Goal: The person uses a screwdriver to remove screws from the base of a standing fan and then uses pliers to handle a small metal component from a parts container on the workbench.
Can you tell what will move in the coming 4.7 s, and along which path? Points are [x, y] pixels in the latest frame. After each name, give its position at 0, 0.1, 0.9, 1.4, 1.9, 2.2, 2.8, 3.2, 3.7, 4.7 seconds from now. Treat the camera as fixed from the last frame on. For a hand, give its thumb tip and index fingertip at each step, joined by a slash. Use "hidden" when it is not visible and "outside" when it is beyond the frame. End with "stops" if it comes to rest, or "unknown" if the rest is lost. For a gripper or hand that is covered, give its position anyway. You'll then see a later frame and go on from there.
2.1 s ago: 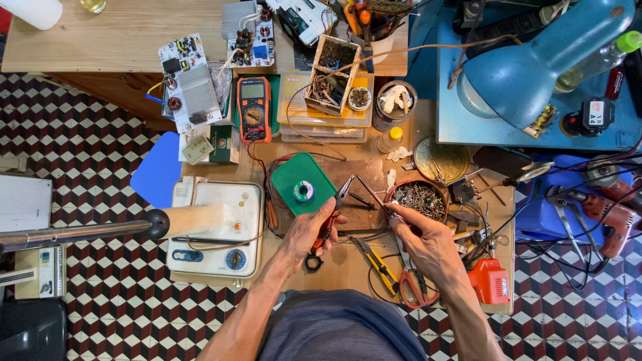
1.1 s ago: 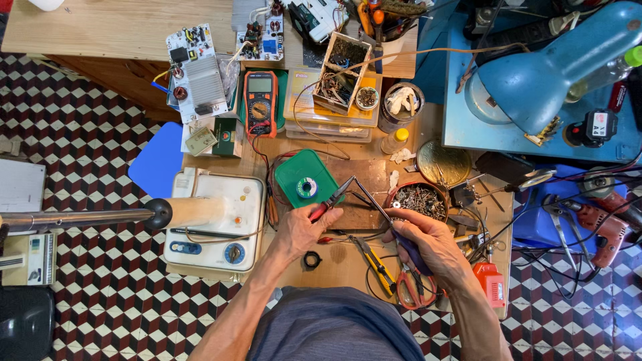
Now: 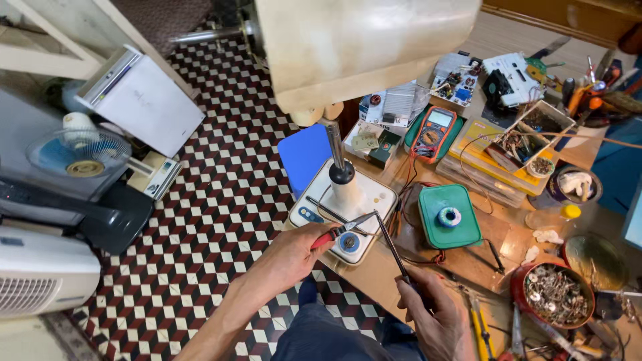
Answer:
purple-handled screwdriver: [405, 274] [392, 275] [335, 277] [413, 331] outside [445, 344] [308, 228] [304, 205] [309, 195] [319, 191]
red-handled needle-nose pliers: [338, 232] [326, 231] [293, 216] [378, 275] [454, 305] [440, 290] [422, 294] stops
small metal screw: [376, 212] [366, 213] [338, 202] [441, 264] [502, 316] [482, 279] [340, 158] hidden hidden hidden
left hand: [333, 242]/[338, 232] [319, 240]/[322, 233] [291, 226]/[307, 204] [378, 283]/[372, 274] [439, 311]/[448, 295] [431, 292]/[437, 269] [318, 149]/[324, 127] [340, 137]/[352, 101] [346, 126]/[359, 96] [322, 119]/[359, 91]
right hand: [401, 289]/[401, 272] [391, 286]/[389, 273] [343, 274]/[324, 268] [422, 343]/[411, 322] outside [454, 360]/[448, 337] [307, 238]/[320, 222] [290, 214]/[316, 195] [295, 203]/[319, 185] [305, 205]/[329, 189]

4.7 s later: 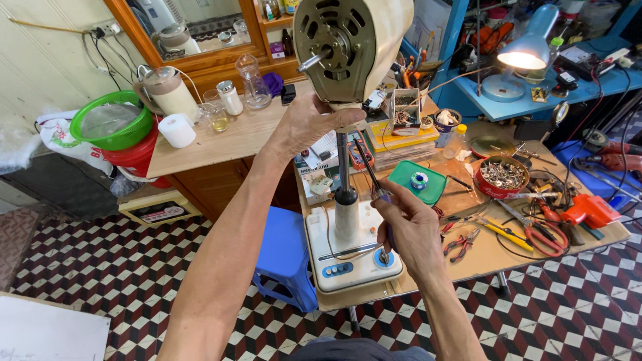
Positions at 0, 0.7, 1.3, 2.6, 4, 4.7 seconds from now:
purple-handled screwdriver: [377, 189] [378, 186] [374, 187] [391, 232] [392, 241] [385, 199]
left hand: [359, 118]/[354, 101] [362, 123]/[353, 101] [366, 125]/[358, 104] [321, 163]/[331, 164] [336, 184]/[352, 186] [375, 123]/[366, 109]
right hand: [379, 204]/[379, 185] [377, 199]/[376, 180] [374, 201]/[373, 182] [395, 250]/[394, 227] [390, 252]/[391, 231] [381, 212]/[383, 190]

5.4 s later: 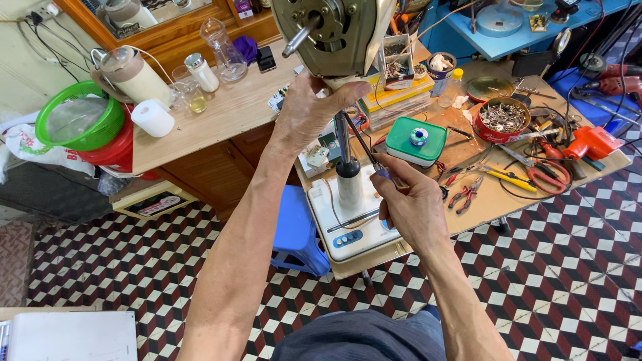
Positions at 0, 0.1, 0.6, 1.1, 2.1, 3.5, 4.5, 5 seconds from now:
purple-handled screwdriver: [378, 167] [377, 167] [376, 166] [376, 166] [382, 155] [382, 159] [385, 159] [386, 155]
left hand: [363, 93]/[352, 69] [363, 92]/[354, 70] [364, 96]/[353, 74] [366, 96]/[354, 72] [373, 96]/[361, 75] [372, 91]/[354, 56] [372, 107]/[354, 72] [370, 106]/[355, 66]
right hand: [374, 180]/[375, 157] [374, 180]/[375, 157] [373, 179]/[374, 157] [373, 178]/[372, 155] [390, 144]/[383, 145] [386, 181]/[395, 157] [381, 171]/[401, 177] [380, 160]/[393, 153]

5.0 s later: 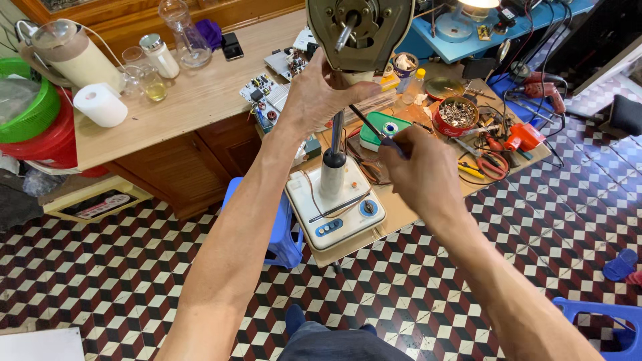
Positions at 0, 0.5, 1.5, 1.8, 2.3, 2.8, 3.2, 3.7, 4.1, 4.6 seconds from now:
purple-handled screwdriver: [386, 140] [388, 145] [388, 145] [377, 146] [392, 145] [395, 145] [395, 153] stops
left hand: [375, 92]/[355, 54] [378, 92]/[354, 47] [382, 98]/[350, 48] [372, 99]/[352, 53] [380, 97]/[355, 43] [381, 101]/[359, 61] [383, 104]/[359, 66] [380, 108]/[361, 60] [373, 127]/[379, 128] [342, 103]/[319, 68]
right hand: [381, 145]/[392, 139] [386, 142]/[389, 151] [396, 136]/[393, 151] [374, 154]/[387, 149] [384, 151]/[393, 148] [395, 150]/[406, 152] [395, 144]/[392, 160] [395, 144]/[389, 150] [391, 152]/[399, 156] [400, 172]/[400, 151]

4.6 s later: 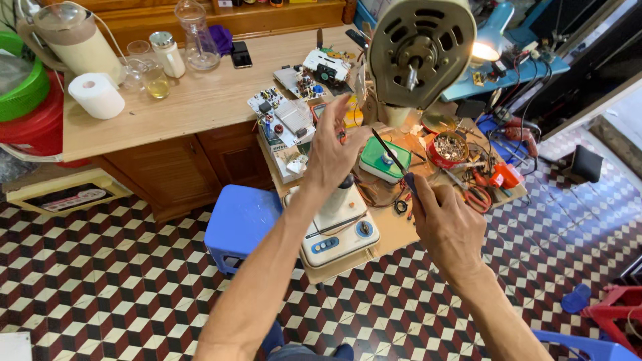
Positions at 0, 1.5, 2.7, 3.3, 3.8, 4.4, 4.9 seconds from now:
left hand: [369, 127]/[348, 92] [411, 118]/[388, 81] [414, 118]/[390, 85] [411, 120]/[388, 86] [410, 119]/[386, 86] [406, 117]/[381, 81] [387, 149]/[402, 146]
right hand: [414, 195]/[417, 176] [405, 185]/[420, 181] [406, 170]/[410, 172] [407, 168]/[397, 170] [409, 168]/[401, 172] [411, 167]/[403, 184] [410, 181]/[412, 179]

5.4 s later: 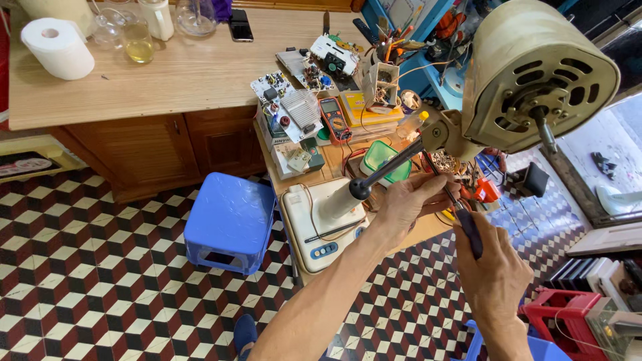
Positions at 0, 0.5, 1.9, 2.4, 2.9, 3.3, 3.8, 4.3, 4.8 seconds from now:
purple-handled screwdriver: [456, 205] [463, 211] [459, 227] [458, 218] [461, 207] [470, 208] [464, 208] [461, 213] [470, 210]
left hand: [442, 179]/[452, 178] [417, 160]/[417, 142] [414, 161]/[414, 144] [414, 160]/[414, 143] [429, 176]/[415, 168] [448, 175]/[440, 176] [448, 175]/[455, 173] [449, 173]/[455, 173] [450, 172]/[449, 175]
right hand: [459, 226]/[477, 213] [461, 231]/[477, 217] [470, 232]/[459, 230] [476, 218]/[451, 233] [456, 216]/[482, 207] [463, 216]/[480, 211] [477, 237]/[480, 228] [483, 235]/[457, 235] [478, 235]/[490, 223]

